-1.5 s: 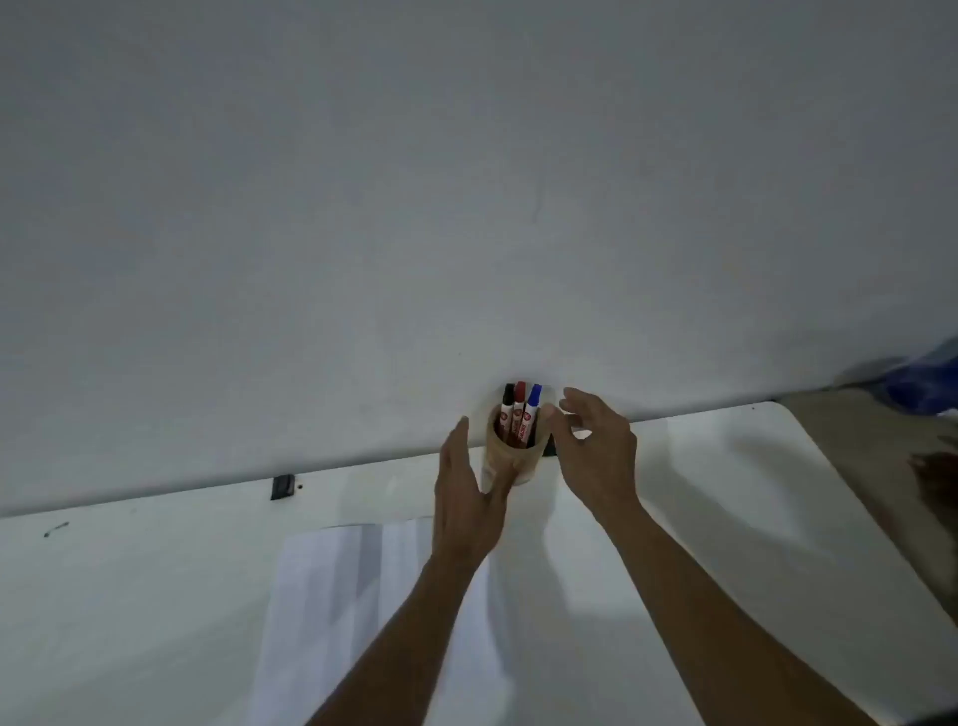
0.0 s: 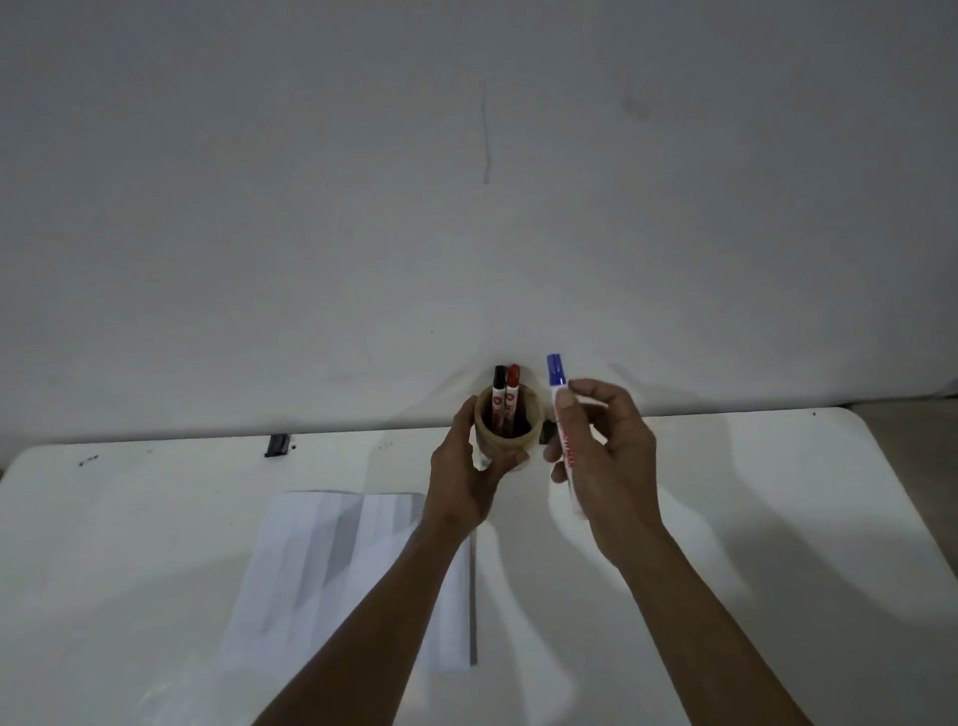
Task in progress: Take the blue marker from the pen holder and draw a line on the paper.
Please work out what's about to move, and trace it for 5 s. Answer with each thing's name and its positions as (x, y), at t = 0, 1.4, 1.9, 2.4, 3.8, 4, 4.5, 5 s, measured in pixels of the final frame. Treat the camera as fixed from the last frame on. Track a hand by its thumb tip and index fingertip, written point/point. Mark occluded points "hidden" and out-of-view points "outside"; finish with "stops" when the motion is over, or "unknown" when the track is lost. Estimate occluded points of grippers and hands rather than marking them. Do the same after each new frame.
blue marker: (567, 431) (211, 571) (300, 523) (313, 530) (315, 502) stops
blue marker cap: (555, 370) (137, 602) (175, 544) (223, 492) (216, 498) stops
left hand: (526, 457)/(487, 398) (148, 607)/(158, 599) (175, 545)/(170, 545) (224, 495)/(223, 495) (258, 596)/(262, 547) stops
right hand: (563, 397)/(563, 391) (179, 573)/(181, 574) (279, 519)/(280, 520) (287, 528)/(295, 526) (274, 507)/(288, 510) (273, 503)/(290, 506) (270, 503)/(289, 506) (270, 512)/(286, 515)

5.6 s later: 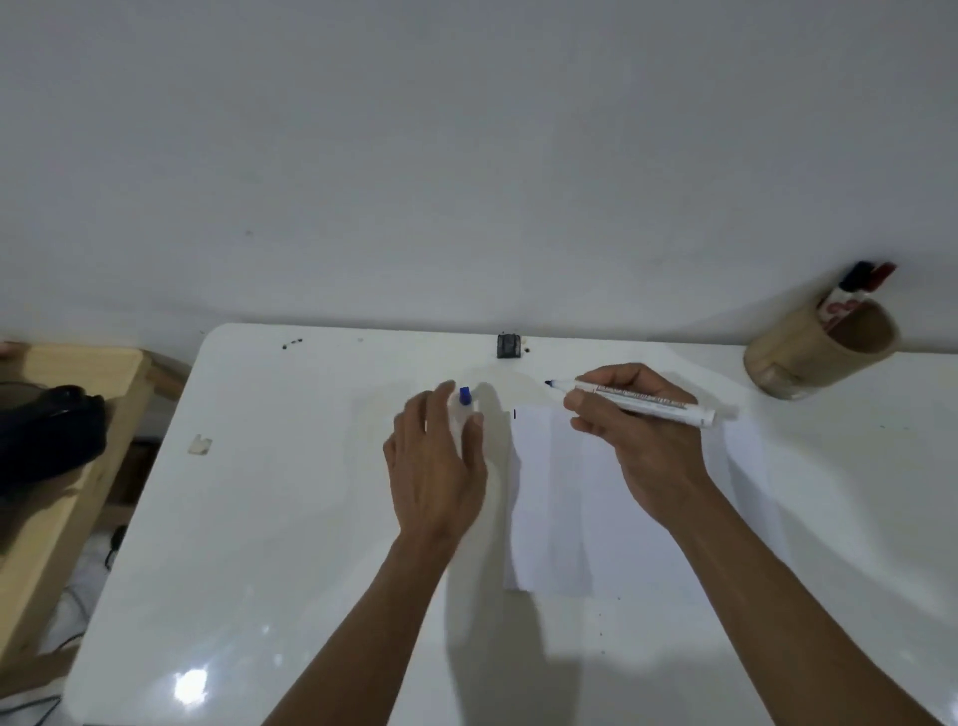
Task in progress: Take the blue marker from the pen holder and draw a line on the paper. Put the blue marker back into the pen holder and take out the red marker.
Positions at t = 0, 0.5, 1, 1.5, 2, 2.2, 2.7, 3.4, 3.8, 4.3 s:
blue marker: (632, 401) (651, 430) (692, 408) (718, 423) (798, 386) (872, 363) (933, 284) (848, 315) (851, 305) (851, 305)
red marker: (864, 292) (864, 292) (864, 292) (864, 292) (864, 292) (864, 292) (864, 292) (864, 292) (864, 297) (886, 292)
blue marker cap: (465, 395) (477, 387) (557, 368) (612, 386) (789, 342) (896, 316) outside (881, 287) stops
left hand: (470, 418)/(451, 387) (488, 389)/(495, 399) (547, 362)/(581, 376) (608, 380)/(640, 401) (805, 345)/(823, 363) (915, 326)/(909, 319) (890, 383)/(805, 299) (878, 379)/(838, 309) (874, 379)/(836, 313) (865, 379)/(817, 317)
right hand: (572, 401)/(589, 390) (590, 415)/(605, 416) (615, 381)/(636, 392) (651, 399)/(663, 398) (811, 412)/(826, 395) (885, 381)/(894, 359) outside (867, 304)/(898, 286) (871, 288)/(891, 276) (895, 279)/(906, 277)

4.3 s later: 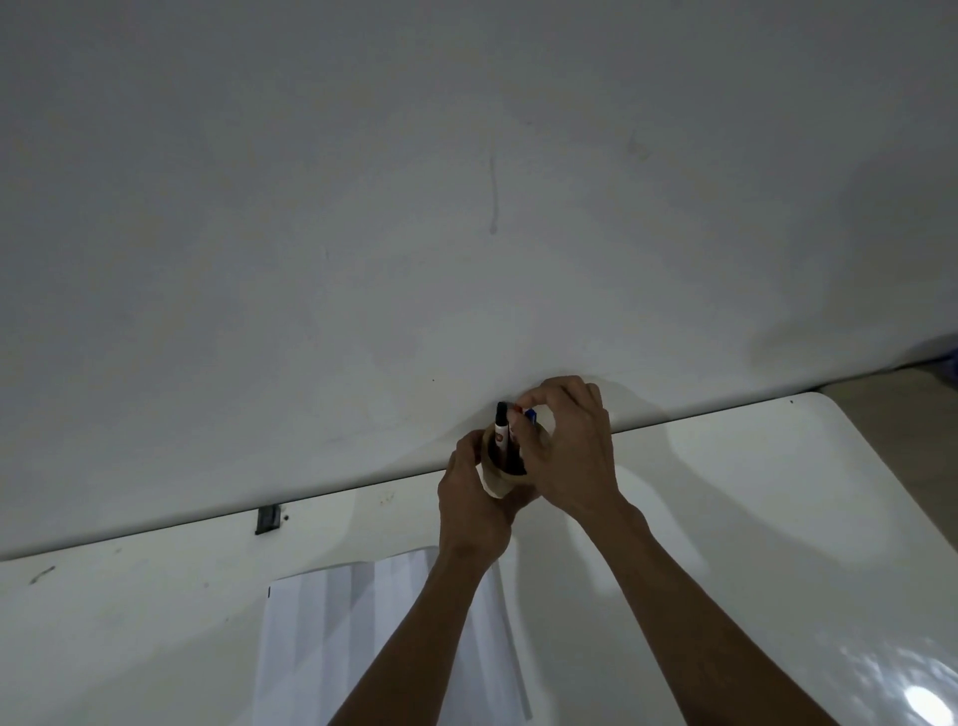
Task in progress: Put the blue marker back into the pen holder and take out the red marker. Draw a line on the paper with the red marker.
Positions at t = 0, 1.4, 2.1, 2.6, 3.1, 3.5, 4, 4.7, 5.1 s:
red marker: (513, 427) (320, 650) outside (300, 680) (334, 640) (350, 626) (336, 605) (326, 575) (325, 574)
red marker cap: (515, 409) (283, 629) outside (172, 679) (206, 607) (224, 569) stops
left hand: (537, 492)/(497, 443) (272, 602)/(293, 606) outside outside (214, 592)/(211, 587) (234, 578)/(230, 572) (248, 669)/(254, 619) (263, 675)/(265, 623) (265, 672)/(265, 623)
right hand: (516, 416)/(523, 413) (290, 645)/(325, 625) outside/(192, 720) (270, 669)/(262, 686) (300, 643)/(307, 640) (317, 629)/(323, 626) (288, 608)/(296, 602) (284, 582)/(302, 586) (280, 584)/(300, 587)

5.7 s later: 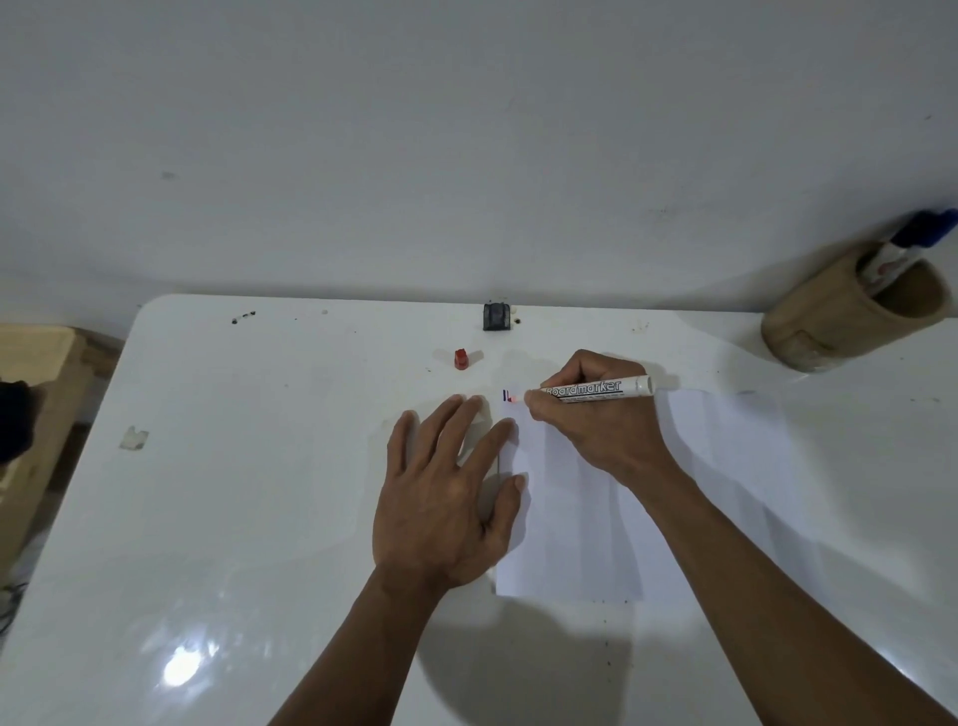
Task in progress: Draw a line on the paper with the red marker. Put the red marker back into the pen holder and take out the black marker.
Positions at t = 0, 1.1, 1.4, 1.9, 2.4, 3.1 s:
red marker: (585, 392) (711, 418) (762, 383) (718, 433) (813, 457) outside
red marker cap: (461, 359) (504, 356) (528, 355) (559, 426) (682, 429) outside
left hand: (513, 474)/(500, 424) (476, 369)/(478, 369) (508, 341)/(551, 369) (535, 412)/(590, 426) (650, 407)/(683, 424) outside/(944, 267)
right hand: (529, 398)/(551, 402) (631, 409)/(656, 401) (669, 356)/(696, 366) (625, 430)/(652, 451) (861, 464)/(846, 445) outside

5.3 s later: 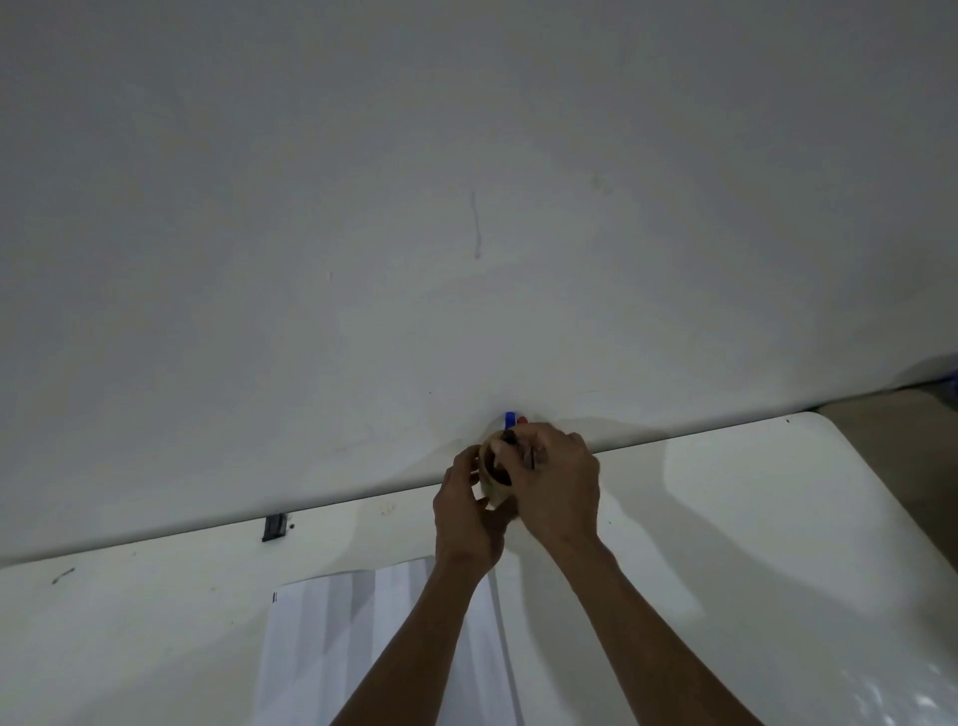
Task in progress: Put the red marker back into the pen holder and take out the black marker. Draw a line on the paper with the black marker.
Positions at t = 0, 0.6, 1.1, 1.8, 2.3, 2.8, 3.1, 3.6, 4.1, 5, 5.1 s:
black marker: (507, 449) (432, 572) outside (235, 696) (305, 604) (371, 567) (344, 580) (330, 589) stops
black marker cap: (507, 437) (400, 524) outside outside (227, 659) (206, 594) (231, 570) stops
left hand: (508, 493)/(498, 455) (343, 553)/(347, 541) outside outside (228, 661)/(238, 671) (213, 591)/(207, 596) (236, 575)/(235, 573) (234, 642)/(228, 603) (269, 672)/(269, 625) stops
right hand: (499, 441)/(508, 436) (396, 525)/(416, 524) outside (177, 706)/(176, 721) (258, 619)/(268, 619) (336, 571)/(337, 572) (300, 596)/(312, 584) (279, 603)/(286, 591) (283, 597)/(301, 597) stops

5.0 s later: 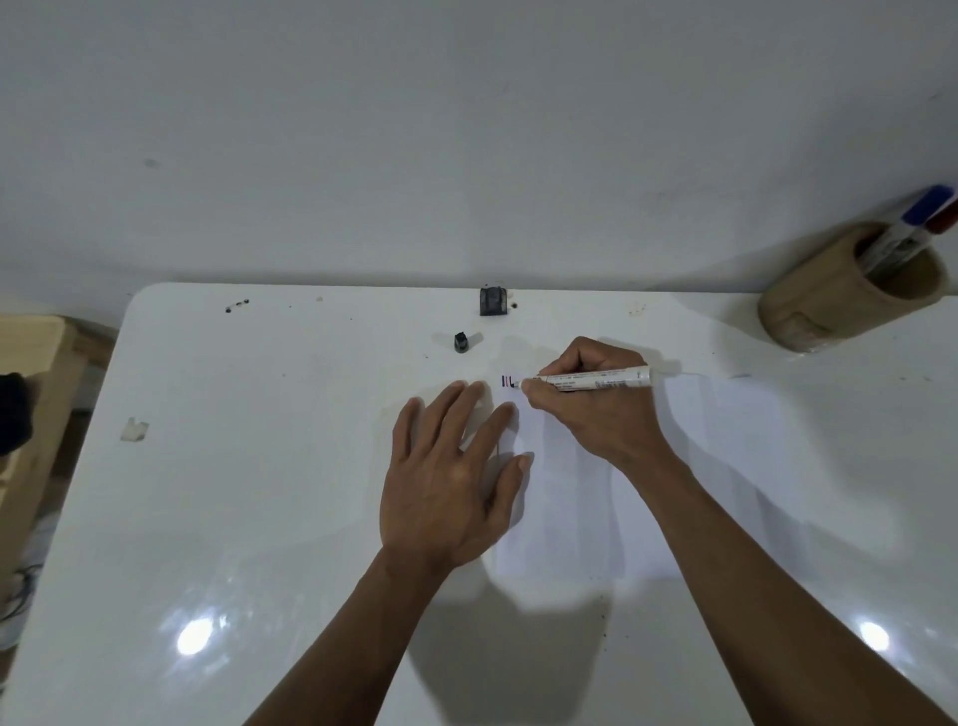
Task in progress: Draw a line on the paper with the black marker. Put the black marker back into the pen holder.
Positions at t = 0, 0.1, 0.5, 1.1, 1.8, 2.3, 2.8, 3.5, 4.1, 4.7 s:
black marker: (585, 380) (584, 381) (593, 371) (635, 366) (625, 364) (576, 405) (589, 437) (709, 411) outside outside
black marker cap: (461, 341) (461, 341) (461, 341) (461, 341) (452, 347) (420, 388) (445, 411) (665, 334) outside outside
left hand: (514, 454)/(499, 407) (513, 454)/(498, 407) (514, 455)/(499, 406) (470, 369)/(443, 336) (433, 333)/(462, 345) (402, 372)/(440, 385) (441, 394)/(462, 416) (677, 345)/(696, 324) outside (939, 321)/(912, 240)
right hand: (528, 386)/(552, 392) (528, 387)/(552, 392) (536, 375)/(556, 377) (564, 367)/(580, 355) (538, 346)/(561, 355) (472, 385)/(498, 392) (487, 405)/(489, 417) (695, 454)/(716, 428) outside outside

